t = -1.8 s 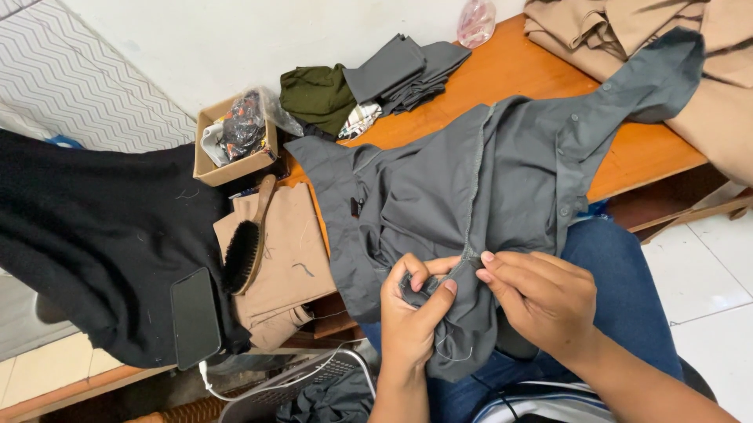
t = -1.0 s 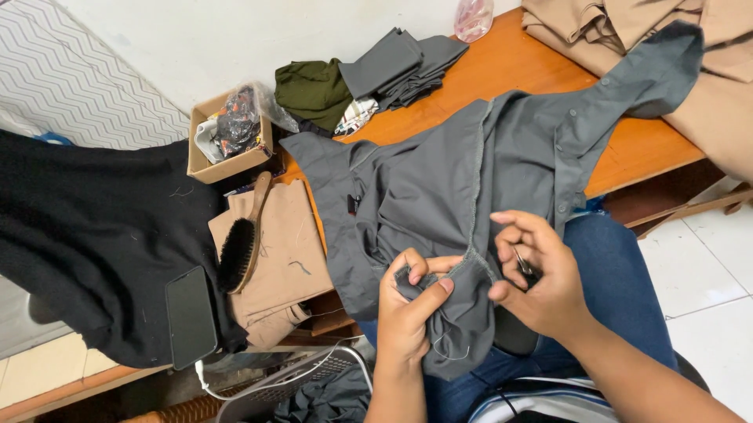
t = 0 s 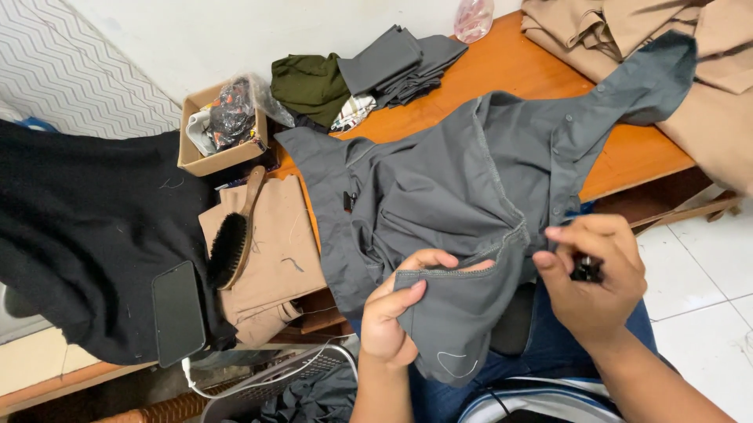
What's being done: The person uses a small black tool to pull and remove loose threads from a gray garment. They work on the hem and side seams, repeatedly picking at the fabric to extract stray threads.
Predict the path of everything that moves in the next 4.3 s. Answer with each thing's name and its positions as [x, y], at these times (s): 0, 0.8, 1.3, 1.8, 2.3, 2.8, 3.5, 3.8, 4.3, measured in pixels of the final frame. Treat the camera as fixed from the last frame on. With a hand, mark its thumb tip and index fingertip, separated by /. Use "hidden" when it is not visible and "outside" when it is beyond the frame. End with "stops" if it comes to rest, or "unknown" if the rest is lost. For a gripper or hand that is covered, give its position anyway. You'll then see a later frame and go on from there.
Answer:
small black thread snips: [586, 269] [550, 284] [532, 314] [567, 279] [545, 308] [531, 301] [482, 298] [536, 311] [536, 283]
left hand: [424, 286]/[449, 263] [408, 282]/[436, 252] [425, 288]/[456, 259] [425, 278]/[443, 266] [483, 292]/[490, 281] [461, 286]/[464, 289] [466, 293]/[467, 298] [461, 284]/[462, 291] [436, 275]/[451, 267]
right hand: [540, 251]/[554, 233] [521, 268]/[520, 280] [490, 286]/[487, 288] [534, 268]/[525, 276] [504, 285]/[495, 295] [510, 304]/[505, 280] [486, 310]/[491, 299] [508, 307]/[510, 288] [504, 276]/[508, 289]

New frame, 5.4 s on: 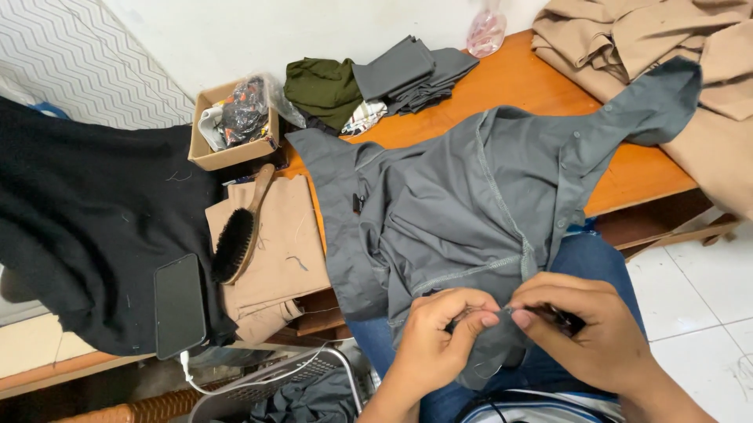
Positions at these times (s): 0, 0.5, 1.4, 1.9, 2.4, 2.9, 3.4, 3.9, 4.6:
gray button-up shirt: [464, 217] [470, 213] [471, 214] [468, 214] [475, 214] [479, 216] [475, 215] stops
small black thread snips: [562, 318] [561, 307] [556, 307] [561, 299] [553, 308] [552, 307] [558, 306] [551, 304] [548, 298]
left hand: [492, 309]/[497, 311] [506, 306]/[510, 303] [494, 306]/[497, 308] [490, 287]/[494, 293] [492, 289]/[496, 293] [495, 293]/[502, 297] [481, 289]/[483, 286] [486, 291]/[486, 285] [512, 301]/[498, 290]
right hand: [514, 313]/[509, 319] [520, 299]/[519, 318] [517, 296]/[514, 314] [568, 319]/[547, 265] [526, 307]/[525, 289] [526, 304]/[523, 289] [541, 304]/[538, 280] [522, 302]/[523, 283] [538, 296]/[544, 275]

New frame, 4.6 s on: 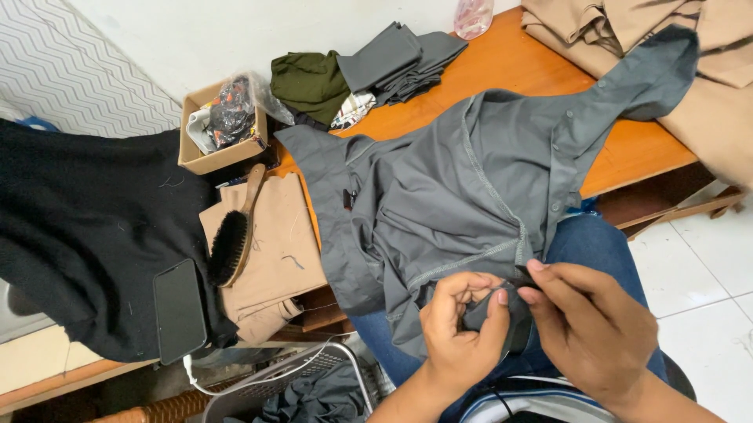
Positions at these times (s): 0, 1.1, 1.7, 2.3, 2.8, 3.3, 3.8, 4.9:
small black thread snips: [539, 289] [545, 301] [549, 300] [555, 307] [575, 347] [534, 367] [513, 366] [557, 295]
left hand: [501, 294]/[487, 284] [496, 301]/[478, 268] [490, 300]/[476, 274] [494, 301]/[480, 275] [498, 328]/[497, 340] [500, 312]/[499, 313] [486, 296]/[471, 289] [494, 299]/[478, 301]
right hand: [529, 287]/[534, 265] [522, 303]/[520, 286] [516, 303]/[511, 292] [509, 311]/[509, 287] [535, 322]/[528, 320] [508, 331]/[513, 314] [527, 333]/[497, 318] [523, 300]/[521, 285]

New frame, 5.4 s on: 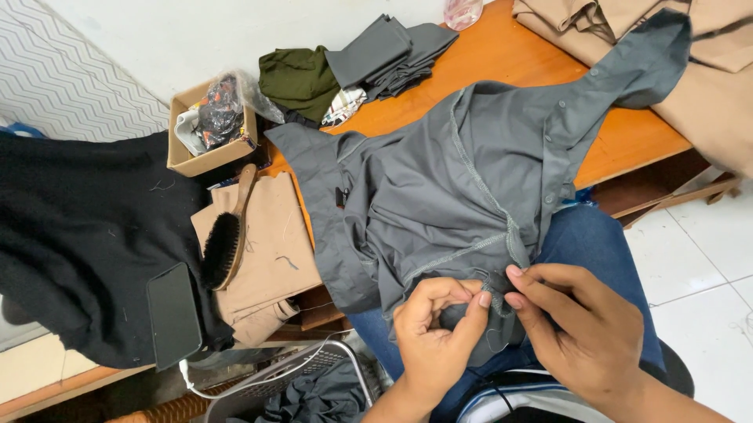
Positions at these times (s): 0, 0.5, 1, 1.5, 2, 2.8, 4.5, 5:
small black thread snips: [548, 289] [546, 292] [549, 295] [551, 297] [555, 312] [557, 310] [552, 284] [575, 287]
left hand: [486, 294]/[471, 298] [485, 297]/[469, 296] [491, 297]/[472, 300] [492, 299]/[478, 306] [494, 298]/[478, 303] [494, 297]/[482, 301] [404, 311]/[409, 301] unknown
right hand: [515, 291]/[512, 274] [518, 288]/[517, 276] [517, 296]/[512, 277] [519, 296]/[513, 282] [524, 297]/[516, 280] [527, 295]/[518, 280] [523, 278]/[514, 288] [553, 276]/[548, 272]

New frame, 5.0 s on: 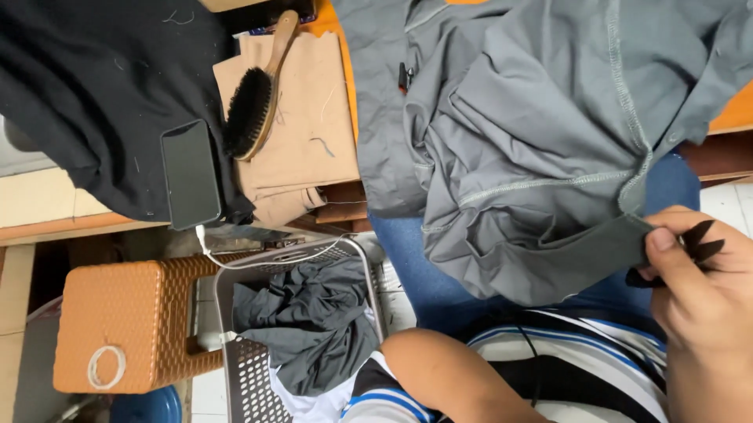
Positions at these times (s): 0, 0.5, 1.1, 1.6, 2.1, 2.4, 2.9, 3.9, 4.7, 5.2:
gray button-up shirt: [547, 118] [520, 137] [529, 122] [519, 104] [512, 109] [541, 116] [539, 119] [532, 125] [530, 124] [552, 118]
small black thread snips: [679, 251] [641, 258] [719, 278] [595, 317] [702, 100] outside [657, 375] outside outside [729, 293]
right hand: [655, 234]/[646, 228] [621, 237]/[613, 236] [668, 267]/[652, 280] [572, 307]/[542, 282] [683, 87]/[695, 92] outside [622, 363]/[610, 352] [721, 290]/[700, 292] [722, 275]/[700, 279] [679, 263]/[660, 284]

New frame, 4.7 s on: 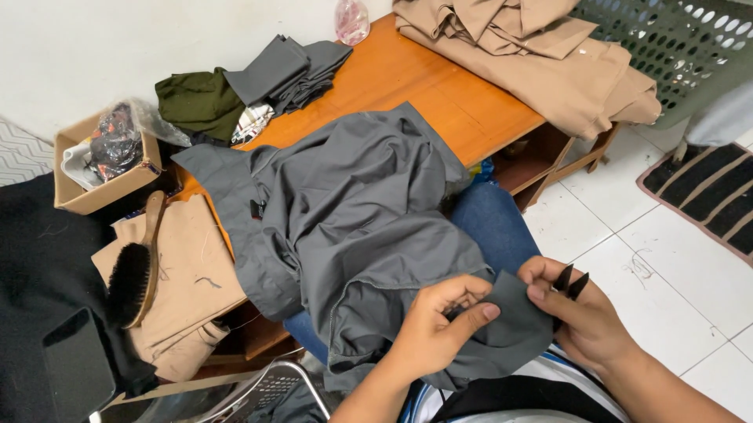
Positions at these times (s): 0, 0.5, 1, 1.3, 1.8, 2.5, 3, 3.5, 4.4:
gray button-up shirt: [359, 229] [362, 226] [360, 225] [366, 223] [370, 223] stops
small black thread snips: [565, 291] [537, 299] [557, 281] [523, 300] [527, 303] [531, 293] [529, 293] [533, 295] [547, 276]
left hand: [497, 305]/[491, 306] [499, 314]/[501, 316] [486, 302]/[486, 309] [479, 293]/[483, 293] [486, 297]/[482, 295] [476, 297]/[474, 293] [481, 298]/[480, 293] [485, 301]/[481, 294] [480, 285]/[467, 299]
right hand: [531, 286]/[526, 292] [499, 291]/[499, 310] [557, 280]/[534, 273] [527, 310]/[497, 278] [497, 307]/[487, 280] [506, 296]/[495, 279] [498, 295]/[493, 289] [498, 296]/[495, 291] [523, 276]/[493, 264]

